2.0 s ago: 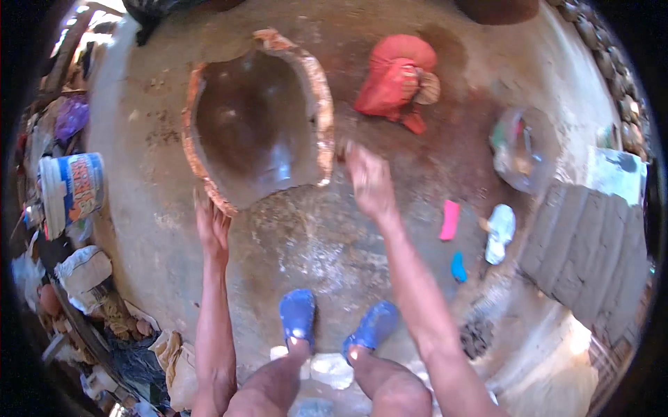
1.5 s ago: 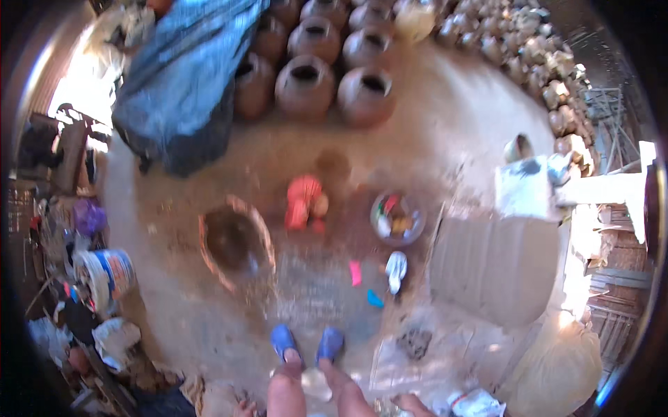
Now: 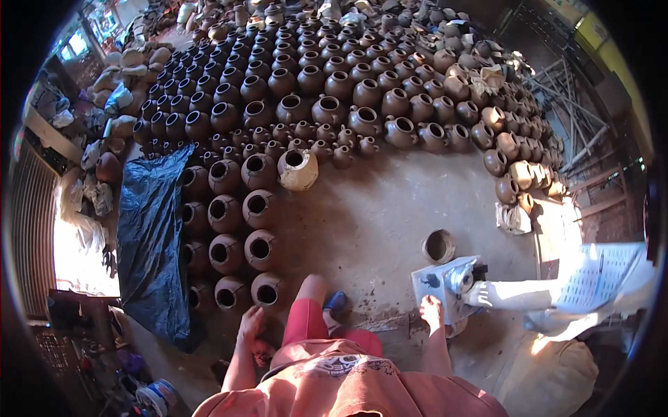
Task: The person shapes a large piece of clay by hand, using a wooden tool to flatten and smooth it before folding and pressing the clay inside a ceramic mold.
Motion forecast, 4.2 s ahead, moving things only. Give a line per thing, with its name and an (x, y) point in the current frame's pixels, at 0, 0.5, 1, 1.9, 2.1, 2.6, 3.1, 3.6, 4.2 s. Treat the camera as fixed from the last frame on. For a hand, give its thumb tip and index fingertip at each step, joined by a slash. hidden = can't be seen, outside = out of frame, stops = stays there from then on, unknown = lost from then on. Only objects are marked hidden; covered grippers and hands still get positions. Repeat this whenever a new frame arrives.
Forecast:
empty orange-stained mold half: (302, 175) (302, 175) (302, 175) (309, 194) (309, 192) (314, 181) (311, 178) (308, 178) (305, 168)
unfired clay pot: (294, 164) (294, 164) (294, 164) (292, 173) (292, 171) (290, 179) (293, 166) (294, 164) (290, 162)
left hand: (262, 309)/(263, 304) (256, 240)/(257, 245) (289, 142)/(286, 142) (303, 154)/(304, 151) (302, 155)/(302, 152) (278, 137)/(273, 140) (271, 189)/(274, 191) (273, 189)/(279, 184) (294, 209)/(298, 202)
right hand: (424, 298)/(422, 302) (403, 251)/(401, 255) (337, 166)/(338, 176) (308, 175)/(306, 171) (308, 175)/(305, 170) (313, 166)/(310, 170) (318, 159)/(312, 164) (321, 164)/(315, 169) (336, 150)/(329, 157)

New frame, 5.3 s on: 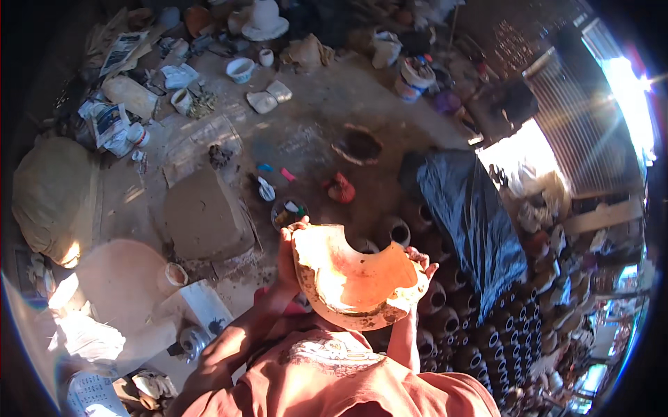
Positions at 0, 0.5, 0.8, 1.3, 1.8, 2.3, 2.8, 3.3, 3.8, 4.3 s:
empty orange-stained mold half: (358, 278) (318, 143) (323, 90) (279, 37) (210, 51) (260, 85) (283, 127) (293, 146) stops
left hand: (281, 229)/(301, 226) (235, 137)/(255, 120) (247, 107)/(262, 90) (226, 54)/(234, 46) (195, 88)/(184, 87) (303, 89)/(286, 97) (305, 115)/(300, 122) (293, 125)/(290, 132) (284, 125)/(276, 133) (322, 139)/(329, 141)
right hand: (438, 266)/(418, 263) (390, 97)/(369, 96) (378, 55)/(359, 56) (315, 12)/(303, 12) (204, 35)/(194, 44) (225, 91)/(228, 110) (269, 135)/(273, 152) (294, 160)/(304, 165) (311, 153)/(317, 151) (312, 153)/(319, 154)

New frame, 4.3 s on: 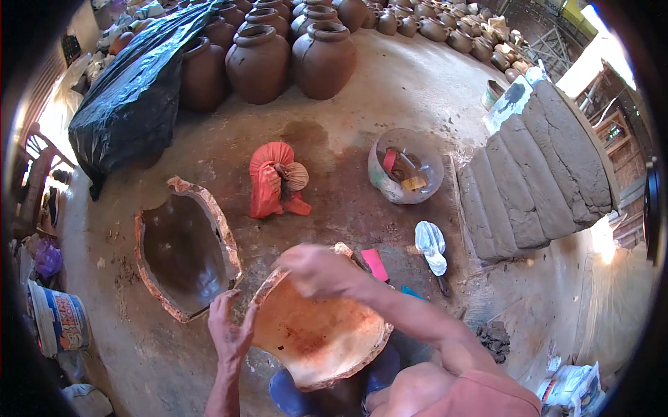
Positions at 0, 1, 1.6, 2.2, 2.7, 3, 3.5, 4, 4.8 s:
empty orange-stained mold half: (322, 323) (327, 312) (352, 280) (350, 282) (349, 271) (349, 270) (352, 279) (364, 279) (372, 271)
red cloth pouch: (271, 177) (271, 177) (271, 177) (310, 194) (343, 328) (331, 302) (335, 255) (374, 248) (402, 285)
left hand: (251, 305)/(235, 289) (290, 347)/(277, 322) (330, 316)/(307, 303) (300, 297)/(291, 281) (286, 283)/(297, 274) (283, 283)/(297, 273) (315, 289)/(299, 268) (342, 300)/(310, 264) (349, 303)/(315, 267)
right hand: (296, 277)/(281, 265) (376, 306)/(382, 288) (290, 169)/(309, 147) (332, 190)/(330, 170) (355, 327)/(353, 319) (338, 292)/(343, 283) (347, 255)/(353, 248) (383, 246)/(388, 240) (407, 291)/(417, 286)

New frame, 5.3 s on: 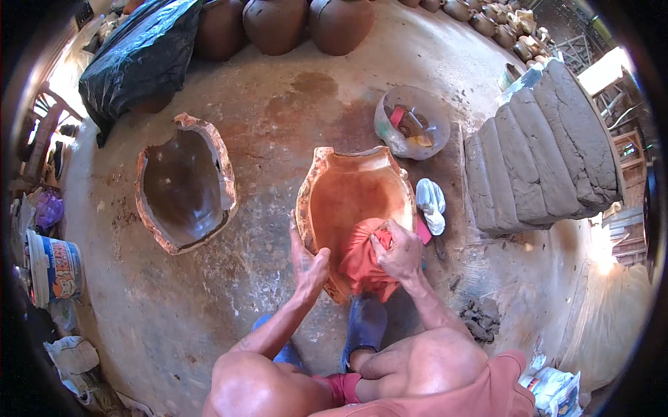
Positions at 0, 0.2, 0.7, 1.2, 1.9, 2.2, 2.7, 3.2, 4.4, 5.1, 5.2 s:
empty orange-stained mold half: (355, 217) (355, 216) (341, 222) (327, 221) (333, 223) stops
red cloth pouch: (369, 255) (364, 229) (279, 123) (258, 123) stops
pink plastic scraper: (423, 229) (423, 229) hidden hidden (403, 267) (441, 301) (437, 121) (422, 125) (560, 68) (578, 101) (571, 88)
left hand: (325, 251)/(297, 211) (325, 253)/(296, 215) (309, 256)/(288, 226) (270, 257)/(259, 229) (246, 295)/(220, 271) (368, 338)/(340, 313) (530, 285)/(512, 280) (507, 245)/(494, 240) (548, 90)/(544, 71) (588, 212)/(569, 226) (583, 214)/(569, 218)
right hand: (373, 238)/(383, 232) (369, 217)/(378, 214) (280, 86)/(291, 78) (394, 178)/(392, 170) (418, 270)/(416, 267) (448, 305)/(450, 298) (441, 122)/(440, 123) (425, 130)/(428, 130) (571, 81)/(566, 77) (593, 112)/(586, 102) (584, 99)/(577, 89)

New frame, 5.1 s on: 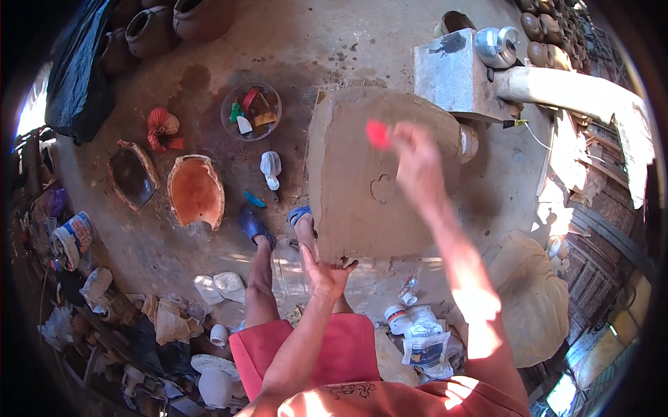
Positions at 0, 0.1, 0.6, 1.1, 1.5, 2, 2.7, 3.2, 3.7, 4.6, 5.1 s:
pink plastic scraper: (378, 134) (388, 110) (388, 201) (397, 251) (436, 123) (418, 242) (383, 243) (430, 106) (331, 232) (315, 270) (391, 243)
left hand: (300, 244)/(324, 233) (299, 241)/(327, 227) (292, 246)/(321, 220) (333, 257)/(357, 244) (394, 264)/(398, 246) (388, 266)/(394, 246) (256, 234)/(273, 227) (242, 246)/(254, 237) (241, 249)/(255, 238) (212, 244)/(224, 228) (209, 244)/(205, 227)
right hand: (395, 155)/(386, 142) (405, 130)/(394, 117) (409, 207)/(401, 198) (409, 252)/(399, 243) (457, 140)/(449, 127) (427, 254)/(425, 242) (372, 255)/(375, 256) (413, 120)/(415, 120) (351, 243)/(340, 232) (328, 283)/(324, 273) (393, 237)/(388, 240)

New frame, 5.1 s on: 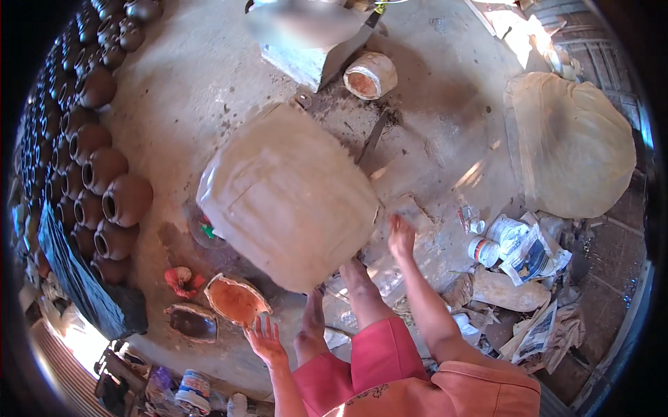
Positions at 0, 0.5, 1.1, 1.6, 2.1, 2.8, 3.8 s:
wooden bow wire cutter: (373, 138) (421, 139) (531, 297) hidden hidden hidden hidden
left hand: (246, 333)/(242, 322) (296, 299)/(270, 282) unknown
right hand: (389, 217)/(391, 220) (425, 164)/(427, 173) (449, 340)/(470, 314) (472, 382)/(479, 372) (605, 364)/(602, 341) (615, 264)/(599, 243) (628, 204)/(613, 190)

